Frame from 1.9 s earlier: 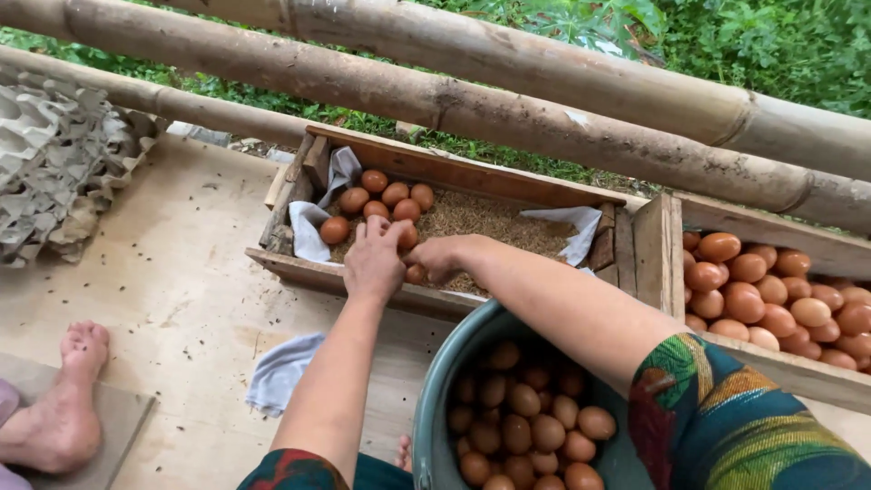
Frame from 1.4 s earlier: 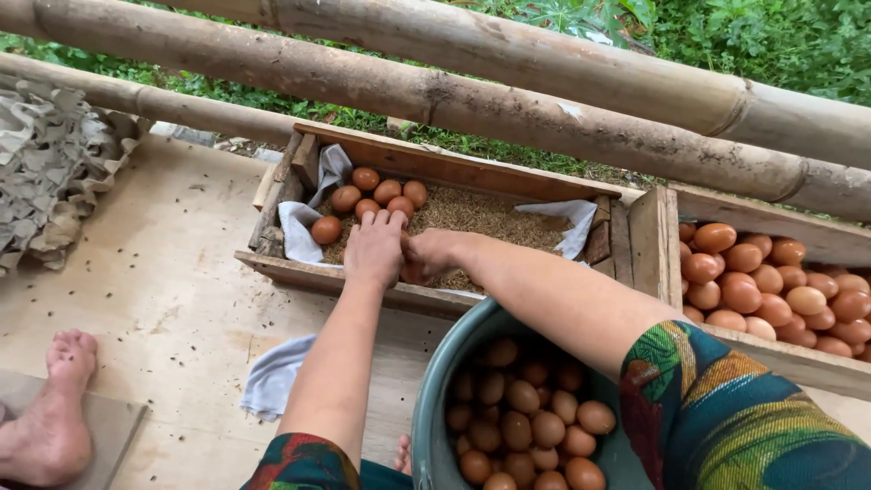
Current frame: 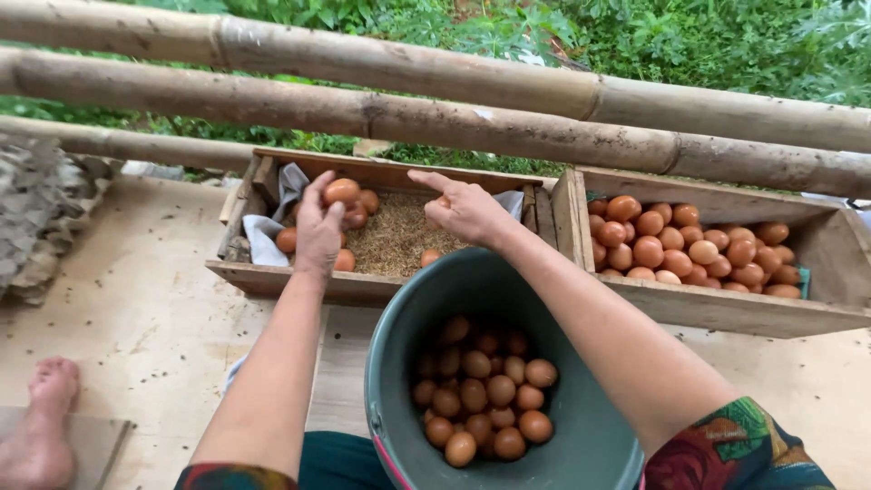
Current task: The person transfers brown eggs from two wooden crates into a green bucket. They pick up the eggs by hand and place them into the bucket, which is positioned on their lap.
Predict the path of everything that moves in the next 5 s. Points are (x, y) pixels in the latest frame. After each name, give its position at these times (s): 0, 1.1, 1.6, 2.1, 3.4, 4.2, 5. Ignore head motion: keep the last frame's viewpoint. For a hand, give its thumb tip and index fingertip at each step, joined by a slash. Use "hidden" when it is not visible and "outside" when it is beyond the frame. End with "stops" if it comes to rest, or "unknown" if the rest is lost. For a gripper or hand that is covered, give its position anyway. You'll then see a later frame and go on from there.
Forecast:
brown egg: (342, 195) (465, 215) (484, 224) (475, 345) hidden hidden hidden
brown egg: hidden (547, 205) (535, 226) (513, 350) hidden hidden hidden
brown egg: (343, 260) (343, 260) (343, 260) (343, 260) (343, 260) (338, 268) (347, 239)
left hand: (336, 203)/(326, 171) (461, 216)/(465, 201) (489, 227)/(500, 205) (480, 359)/(486, 341) (482, 369)/(472, 362) (325, 257)/(323, 251) (325, 252)/(318, 247)
right hand: (431, 208)/(409, 180) (529, 211)/(530, 199) (527, 228)/(494, 194) (507, 349)/(494, 336) (505, 364)/(496, 350) (339, 272)/(336, 270) (344, 266)/(344, 254)

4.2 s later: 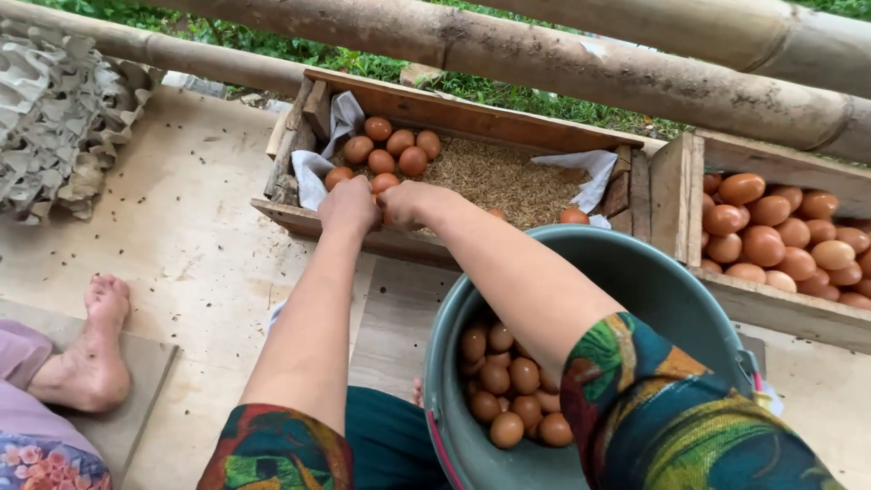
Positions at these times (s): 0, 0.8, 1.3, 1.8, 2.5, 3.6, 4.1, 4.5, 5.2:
brown egg: hidden hidden (376, 176) (555, 342) hidden hidden hidden hidden hidden
brown egg: (386, 215) (402, 185) (414, 162) (607, 340) hidden hidden hidden hidden hidden
brown egg: (385, 184) (385, 184) (385, 184) (385, 184) (385, 184) (385, 184) (390, 182) (427, 151) (548, 339)
brown egg: (412, 161) (412, 161) (412, 161) (412, 161) (412, 161) (412, 161) (439, 156) (469, 150) (604, 333)
left hand: (373, 200)/(370, 192) (375, 196)/(366, 189) (391, 176)/(379, 165) (578, 369)/(562, 338) (525, 319)/(521, 310) (385, 185)/(375, 173) (381, 189)/(373, 176) (433, 160)/(418, 138) (557, 373)/(559, 320)
right hand: (389, 221)/(384, 217) (393, 214)/(394, 199) (397, 179)/(397, 165) (620, 353)/(580, 320) (553, 310)/(541, 296) (412, 165)/(402, 154) (413, 168)/(402, 153) (467, 145)/(455, 135) (608, 354)/(583, 309)

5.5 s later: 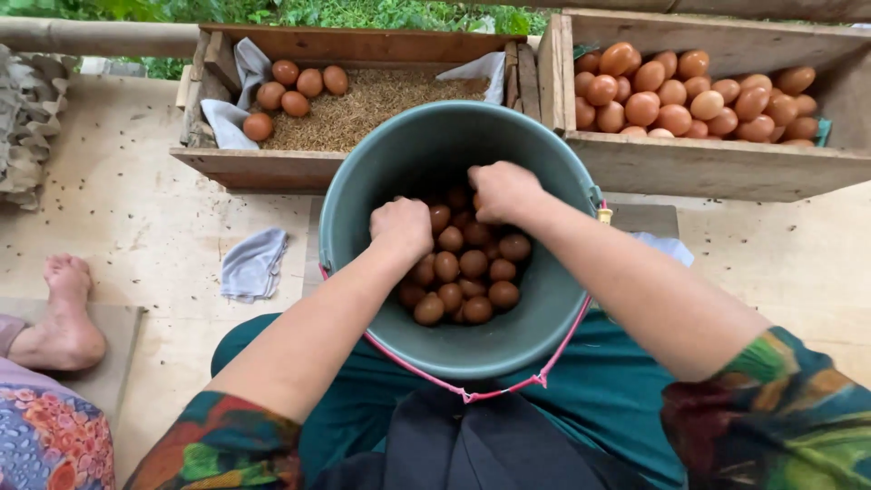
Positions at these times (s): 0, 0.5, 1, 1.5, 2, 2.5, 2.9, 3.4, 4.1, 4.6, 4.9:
brown egg: (257, 127) (257, 127) (257, 127) (257, 127) (242, 107) (220, 80) (409, 222) hidden hidden hidden hidden
brown egg: (295, 103) (295, 103) (295, 103) (295, 103) (313, 104) (348, 106) (452, 236) hidden hidden hidden hidden
left hand: (419, 234)/(413, 219) (421, 217)/(418, 219) (423, 174)/(430, 171) (246, 134)/(239, 119) (251, 127)/(251, 117) (235, 88)/(207, 65) (409, 250)/(406, 208) (427, 282)/(425, 282) (425, 239)/(430, 244) (296, 75)/(284, 51) (310, 94)/(300, 63)
right hand: (480, 207)/(479, 192) (481, 204)/(472, 198) (456, 173)/(458, 168) (260, 88)/(263, 96) (292, 107)/(282, 86) (347, 125)/(331, 92) (456, 256)/(444, 223) (466, 291)/(465, 291) (461, 263)/(467, 265) (317, 64)/(314, 63) (328, 78)/(310, 68)

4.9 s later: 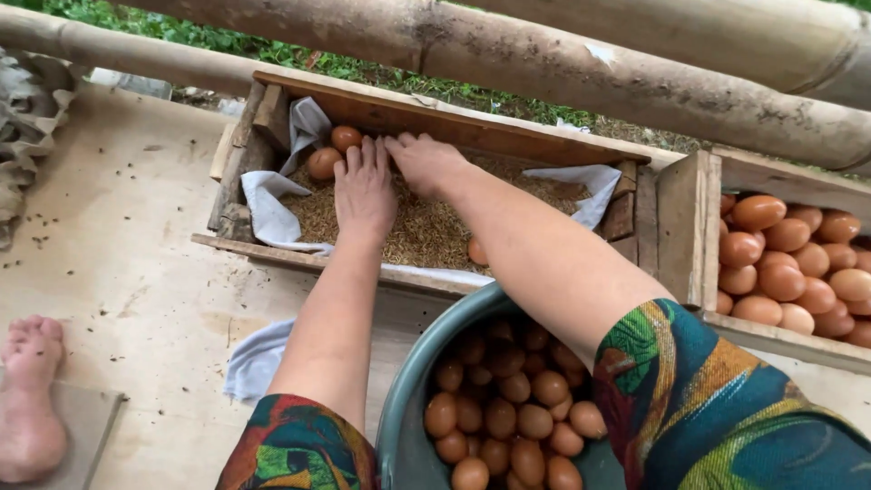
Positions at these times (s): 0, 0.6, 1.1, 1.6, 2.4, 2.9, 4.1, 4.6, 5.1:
brown egg: (372, 156) (359, 158) (542, 422) hidden hidden hidden hidden hidden hidden
brown egg: (413, 155) (428, 144) (605, 448) hidden hidden hidden hidden hidden hidden
brown egg: (324, 163) (324, 163) (324, 163) (324, 163) (324, 163) (326, 163) (344, 161) (411, 264) hidden
brown egg: (346, 139) (346, 139) (346, 139) (346, 139) (346, 139) (346, 139) (388, 154) (613, 385) hidden
left hand: (383, 178)/(378, 140) (378, 173)/(356, 146) (557, 467)/(552, 385) (514, 471)/(503, 451) (542, 425)/(526, 437) (317, 181)/(315, 166) (334, 189)/(319, 151) (474, 372)/(421, 311) (499, 428)/(489, 393)
right hand: (410, 165)/(387, 144) (412, 158)/(412, 138) (612, 485)/(595, 426) (561, 453)/(555, 443) (570, 437)/(570, 429) (376, 174)/(372, 183) (372, 179)/(371, 143) (619, 449)/(610, 384) (589, 436)/(577, 396)

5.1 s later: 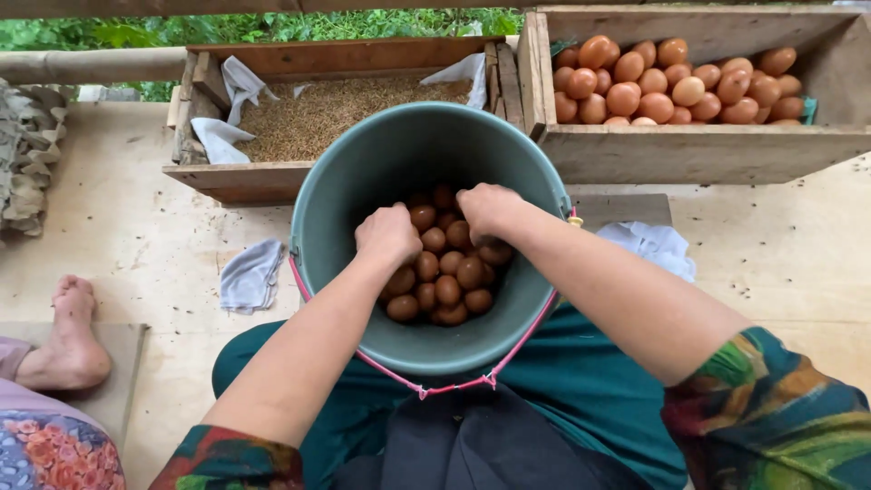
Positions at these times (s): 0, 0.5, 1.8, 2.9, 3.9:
green bucket with pink handle: (430, 238) (430, 238) (448, 249) (483, 245) (484, 242)
left hand: (405, 237)/(401, 223) (401, 237)/(399, 226) (331, 251)/(309, 194) (361, 231)/(354, 183) (371, 230)/(355, 184)
right hand: (481, 235)/(472, 214) (470, 217)/(468, 217) (561, 196)/(551, 151) (606, 206)/(605, 158) (616, 216)/(615, 155)

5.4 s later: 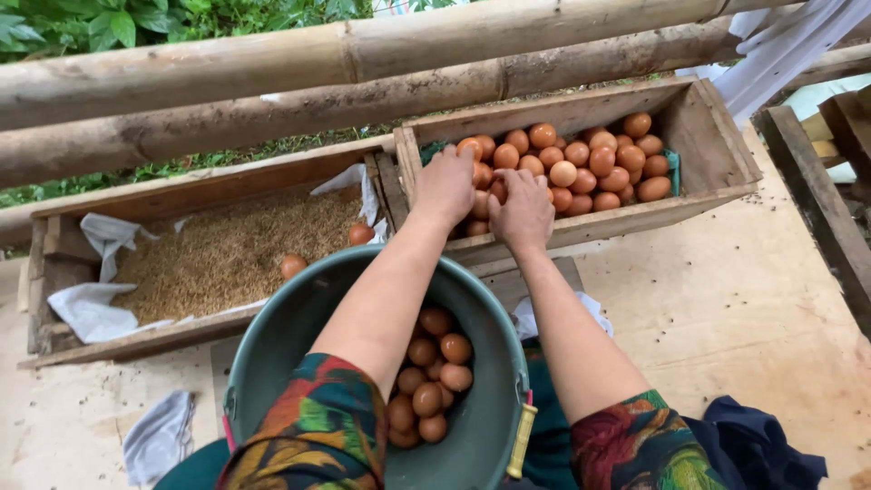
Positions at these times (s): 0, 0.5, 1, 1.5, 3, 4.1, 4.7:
brown egg: hidden (328, 326) (360, 367) (373, 374) hidden hidden hidden
brown egg: (499, 191) (527, 221) (399, 342) (406, 345) hidden hidden hidden
brown egg: (470, 148) (470, 148) (470, 148) (470, 148) (470, 148) (451, 138) (333, 339)
brown egg: hidden hidden hidden hidden hidden (502, 149) (366, 333)
left hand: (470, 184)/(466, 163) (340, 344)/(323, 287) (355, 376)/(347, 343) (366, 385)/(357, 344) (437, 202)/(441, 193) (463, 155)/(444, 120) (341, 352)/(326, 329)
right hand: (491, 198)/(497, 178) (529, 218)/(548, 189) (394, 346)/(393, 330) (405, 345)/(404, 328) (498, 179)/(492, 173) (498, 159)/(510, 135) (366, 348)/(355, 315)

